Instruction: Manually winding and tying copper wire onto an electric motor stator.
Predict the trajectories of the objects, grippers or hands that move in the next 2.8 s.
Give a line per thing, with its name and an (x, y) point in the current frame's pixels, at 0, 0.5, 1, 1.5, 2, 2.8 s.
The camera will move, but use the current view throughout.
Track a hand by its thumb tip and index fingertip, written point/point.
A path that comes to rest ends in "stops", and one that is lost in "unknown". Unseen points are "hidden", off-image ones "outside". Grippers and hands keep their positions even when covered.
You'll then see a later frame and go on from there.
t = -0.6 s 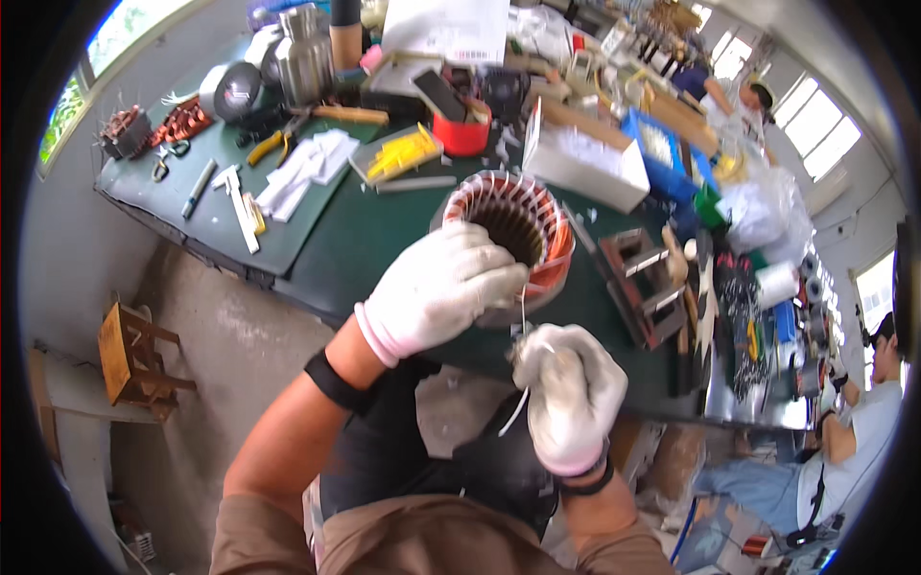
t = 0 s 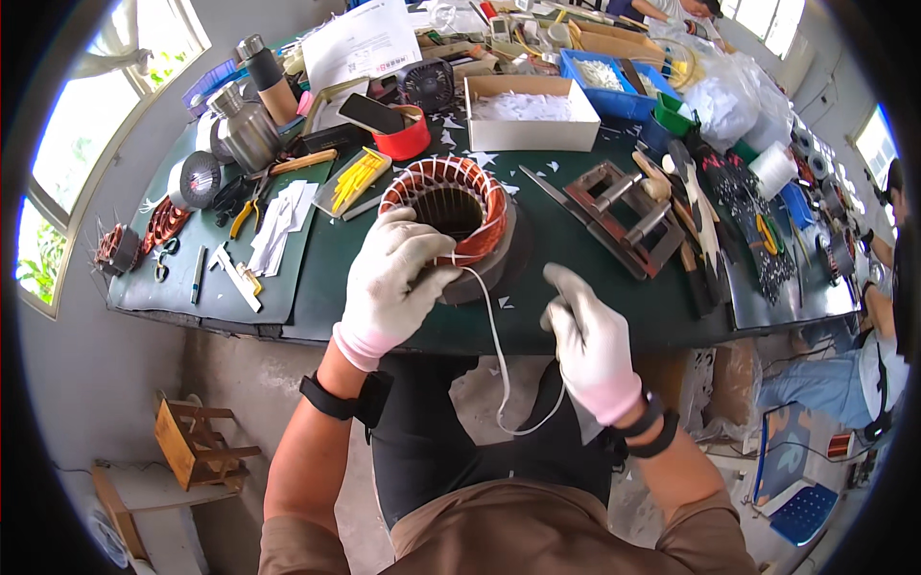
white tying cord: (502, 367) (466, 328) (478, 309) (485, 274) (514, 306) (482, 315)
left hand: (450, 274)/(448, 249) (447, 276)/(461, 235) (453, 271)/(466, 226) (454, 276)/(467, 212) (450, 284)/(470, 261) (460, 285)/(472, 267)
right hand: (561, 315)/(554, 278) (479, 304)/(484, 272) (504, 264)/(508, 209) (520, 281)/(510, 273) (522, 353)/(527, 291) (512, 318)/(496, 316)

